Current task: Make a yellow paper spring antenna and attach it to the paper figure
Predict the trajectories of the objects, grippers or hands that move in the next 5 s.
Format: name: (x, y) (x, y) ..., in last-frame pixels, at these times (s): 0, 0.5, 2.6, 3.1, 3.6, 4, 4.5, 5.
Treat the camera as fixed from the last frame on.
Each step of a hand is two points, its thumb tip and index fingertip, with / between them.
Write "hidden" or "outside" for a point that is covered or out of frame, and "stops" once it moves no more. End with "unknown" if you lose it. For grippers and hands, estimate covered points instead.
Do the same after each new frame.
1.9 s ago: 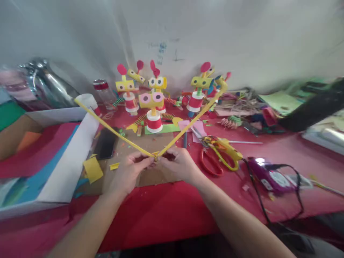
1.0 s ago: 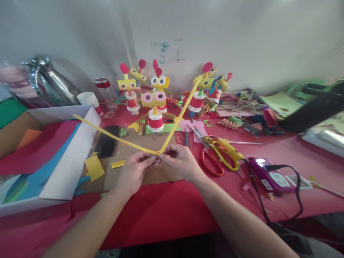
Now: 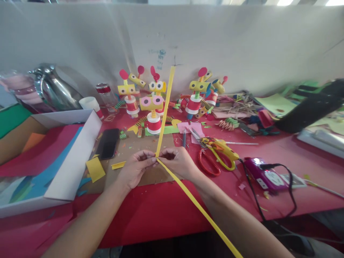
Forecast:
joined yellow paper strips: (157, 158) (155, 152) (150, 156) (146, 152) (141, 150) (147, 152) stops
left hand: (157, 159)/(154, 155) (153, 155)/(153, 149) (150, 155)/(149, 157) (148, 152)/(147, 155) (144, 149)/(142, 150) (149, 152)/(147, 152) stops
right hand: (158, 159)/(156, 162) (158, 154)/(155, 154) unknown

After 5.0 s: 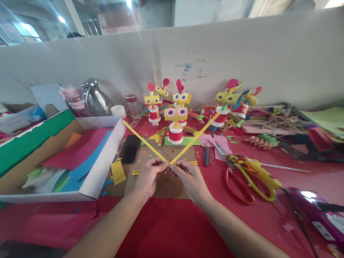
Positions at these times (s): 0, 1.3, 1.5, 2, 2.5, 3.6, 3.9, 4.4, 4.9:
left hand: (170, 163)/(168, 164) (175, 169)/(171, 164) (173, 166)/(169, 161) (173, 164)/(172, 166) (174, 165)/(171, 166) (171, 164)/(168, 160) stops

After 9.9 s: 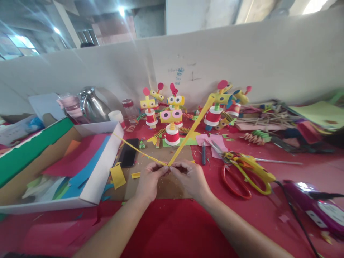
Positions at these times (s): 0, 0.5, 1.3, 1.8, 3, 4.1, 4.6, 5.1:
joined yellow paper strips: (169, 166) (166, 171) (165, 176) (167, 180) (167, 178) (167, 171) (167, 169) (169, 167)
left hand: (169, 167)/(167, 165) (166, 172)/(162, 168) (163, 173)/(162, 175) (167, 177)/(165, 179) (167, 177)/(164, 178) unknown
right hand: (172, 168)/(169, 168) (170, 173)/(167, 169) (171, 177)/(165, 174) (171, 177)/(171, 180) (173, 174)/(172, 179) (170, 178)/(171, 178) (170, 172)/(171, 172) (171, 170)/(169, 172)

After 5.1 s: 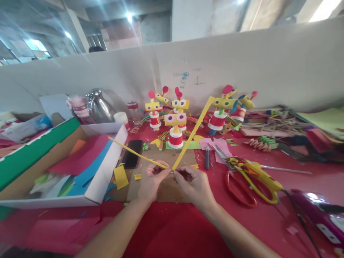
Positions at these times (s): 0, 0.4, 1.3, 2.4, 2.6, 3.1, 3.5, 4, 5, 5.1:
joined yellow paper strips: (173, 170) (174, 169) (172, 170) (175, 169) (175, 170) (165, 166) (150, 166) stops
left hand: (171, 169)/(169, 168) (172, 169)/(173, 166) (171, 169)/(170, 169) (172, 168)/(171, 173) (172, 171)/(169, 176) (164, 167)/(163, 165) (149, 166)/(149, 164) (149, 167)/(151, 165) (152, 166)/(150, 168) (152, 166)/(150, 167)
right hand: (175, 172)/(173, 175) (176, 173)/(174, 177) (175, 175)/(171, 174) (177, 170)/(173, 175) (177, 170)/(173, 178) (165, 166)/(163, 175) (150, 166)/(148, 172) (151, 168)/(150, 175) (152, 171)/(150, 177) (151, 171)/(150, 178)

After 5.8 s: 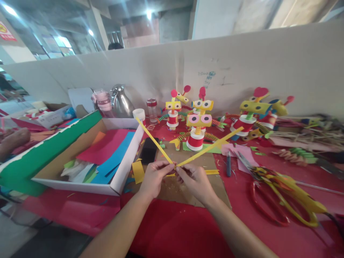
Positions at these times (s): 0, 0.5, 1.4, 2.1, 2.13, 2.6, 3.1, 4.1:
right hand: (177, 167)/(175, 176) (175, 170)/(170, 169) (176, 169)/(173, 174) (178, 166)/(177, 169) (178, 166)/(177, 169) (179, 166)/(177, 168) (178, 166)/(177, 166) (176, 171)/(173, 165)

